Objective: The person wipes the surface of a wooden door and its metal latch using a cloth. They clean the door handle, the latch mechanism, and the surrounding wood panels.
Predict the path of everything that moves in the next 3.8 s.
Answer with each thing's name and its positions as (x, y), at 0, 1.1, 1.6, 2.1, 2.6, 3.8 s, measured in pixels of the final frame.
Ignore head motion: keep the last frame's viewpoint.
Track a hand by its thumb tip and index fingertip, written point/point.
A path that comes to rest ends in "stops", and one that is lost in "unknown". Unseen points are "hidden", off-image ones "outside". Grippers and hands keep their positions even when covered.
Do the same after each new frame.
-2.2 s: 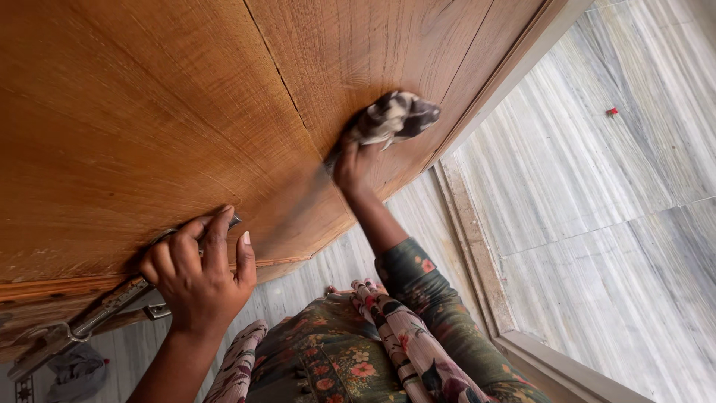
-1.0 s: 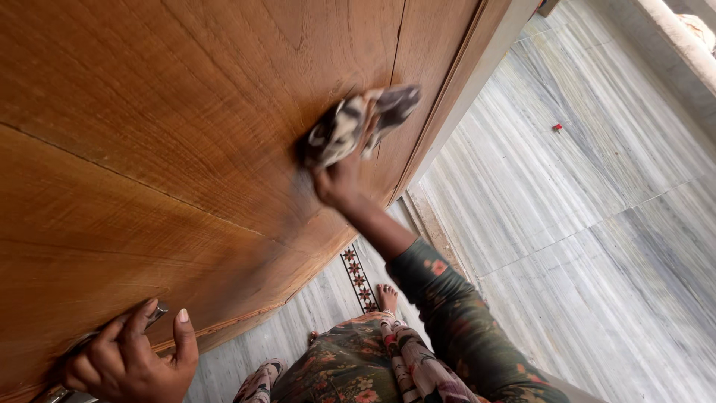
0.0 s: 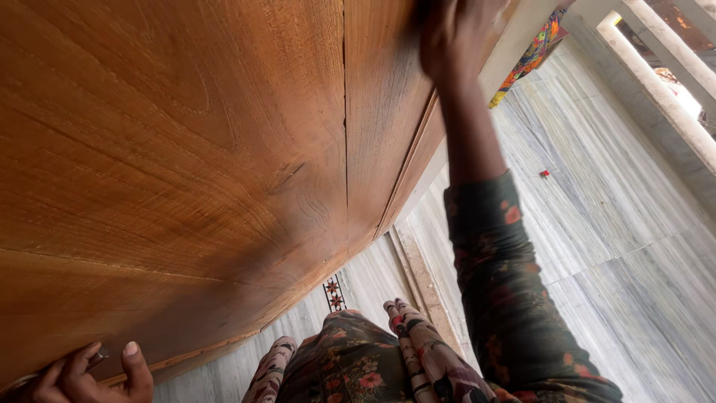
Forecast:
black and white striped cloth: hidden (416, 87) (451, 11) (476, 31) (400, 181) outside
left hand: (126, 344)/(87, 347) (112, 361)/(82, 368) (119, 362)/(86, 368) (115, 363)/(77, 376) (137, 349)/(98, 354) outside
right hand: (457, 12)/outside (388, 120)/(384, 123) (415, 57)/(417, 43) (456, 54)/(465, 42) (390, 170)/(381, 169) (134, 392)/outside

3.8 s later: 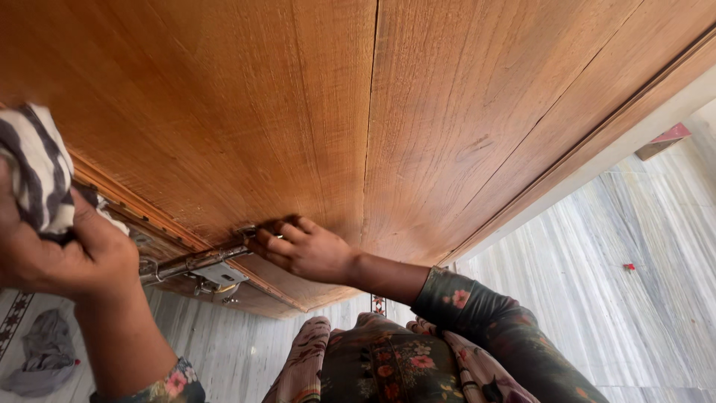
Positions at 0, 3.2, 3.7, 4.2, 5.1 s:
black and white striped cloth: (39, 168) (597, 48) (338, 106) (283, 177) (201, 282)
left hand: (48, 189)/(1, 171) (43, 207)/(72, 210) (13, 207)/(49, 197) outside/(41, 211) (185, 291)/(183, 281)
right hand: (284, 254)/(248, 242) outside (318, 151)/(317, 101) unknown

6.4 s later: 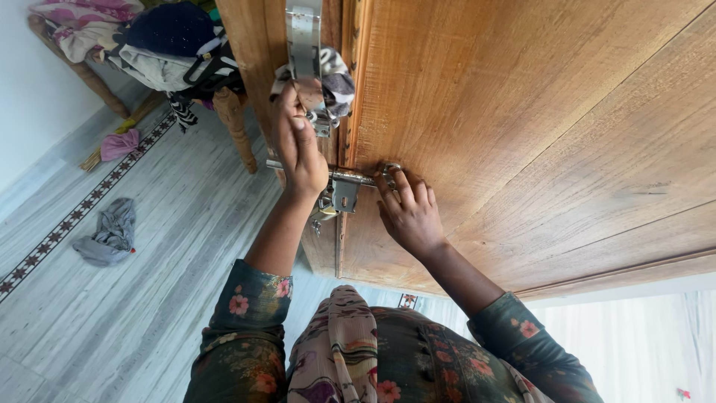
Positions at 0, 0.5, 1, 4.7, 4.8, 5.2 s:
black and white striped cloth: (319, 85) (286, 168) (396, 207) (702, 114) outside outside
left hand: (292, 122)/(303, 77) (278, 174)/(273, 157) (391, 210)/(391, 197) (229, 77)/(246, 97) (238, 74)/(257, 95) (240, 69)/(259, 109)
right hand: (383, 203)/(380, 174) (386, 207)/(383, 178) (393, 215)/(397, 181) (705, 113)/(705, 77) outside (520, 49)/outside

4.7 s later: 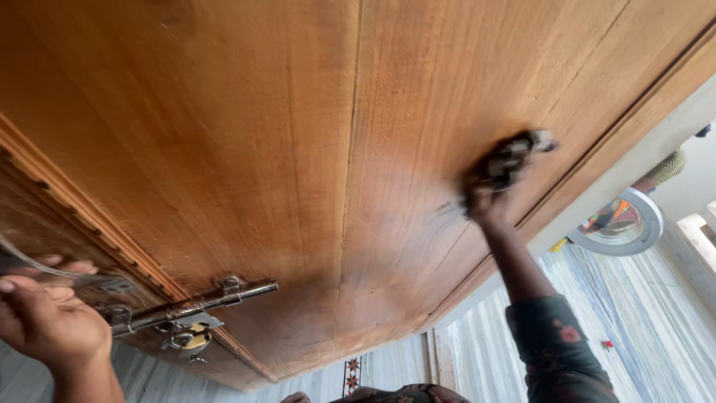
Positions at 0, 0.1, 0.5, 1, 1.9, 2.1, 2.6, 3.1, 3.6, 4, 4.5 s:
black and white striped cloth: (507, 160) (596, 118) (325, 97) (457, 183) (533, 191) (468, 217) (586, 175) (546, 263) (491, 280) (546, 245) (486, 276)
left hand: (24, 289)/(61, 294) (28, 287)/(69, 291) (23, 286)/(75, 305) (31, 312)/(36, 304) (277, 302)/(261, 294) (272, 299)/(258, 297) (282, 298)/(259, 297) (284, 294)/(265, 293) (287, 293)/(263, 288) (290, 291)/(267, 285) (291, 289)/(269, 281)
right hand: (508, 159)/(495, 131) (594, 115)/(600, 99) (313, 174)/(337, 105) (433, 192)/(461, 175) (497, 208)/(530, 185) (459, 229)/(476, 202) (572, 188)/(598, 162) (546, 261)/(568, 248) (523, 265)/(507, 261) (552, 253)/(539, 246) (491, 271)/(479, 266)

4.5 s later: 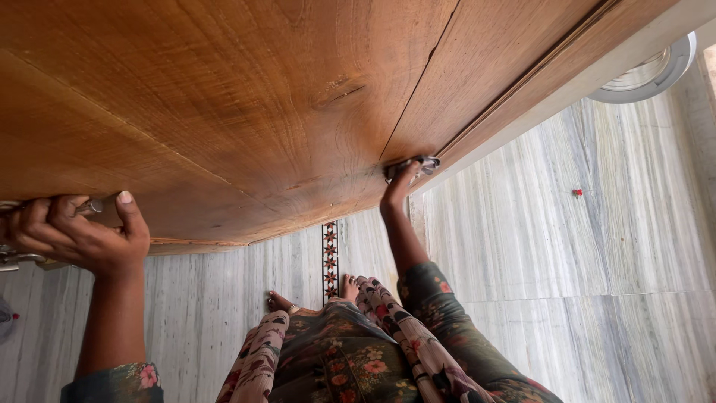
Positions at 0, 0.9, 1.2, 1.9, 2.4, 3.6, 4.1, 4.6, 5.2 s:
black and white striped cloth: (412, 167) (281, 180) (302, 133) (208, 230) (168, 226) (285, 218) (244, 229) (183, 183) (61, 237)
left hand: (121, 206)/(84, 199) (120, 223)/(94, 194) (142, 255)/(116, 199) (85, 278)/(12, 246) (83, 259)/(4, 240) (87, 256)/(38, 237) (88, 256)/(30, 238) (80, 261)/(28, 242) (96, 275)/(30, 247)
right hand: (415, 162)/(406, 156) (245, 214)/(257, 178) (238, 175)/(268, 140) (175, 258)/(174, 235) (137, 261)/(113, 240) (261, 225)/(292, 205) (215, 258)/(229, 226) (153, 236)/(162, 187) (50, 248)/(20, 243)

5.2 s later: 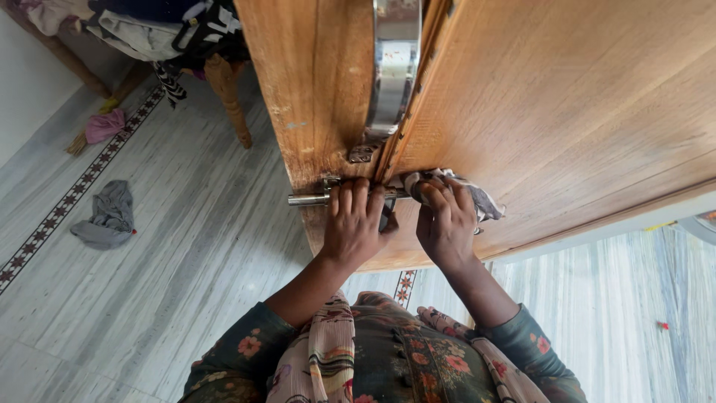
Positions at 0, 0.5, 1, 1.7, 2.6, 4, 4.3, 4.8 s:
black and white striped cloth: (456, 193) (395, 182) (449, 125) outside (360, 135) (385, 194) (405, 200) (419, 249)
left hand: (397, 223)/(375, 186) (393, 217)/(374, 193) (389, 216)/(375, 189) (388, 215)/(375, 189) (391, 216)/(376, 188) (333, 241)/(326, 238) (316, 196)/(316, 185) (324, 200)/(317, 186)
right hand: (430, 195)/(428, 185) (414, 181)/(406, 173) (416, 157)/(432, 119) (444, 72)/(441, 56) (376, 150)/(402, 99) (332, 227)/(312, 197) (368, 220)/(351, 199) (431, 236)/(429, 220)

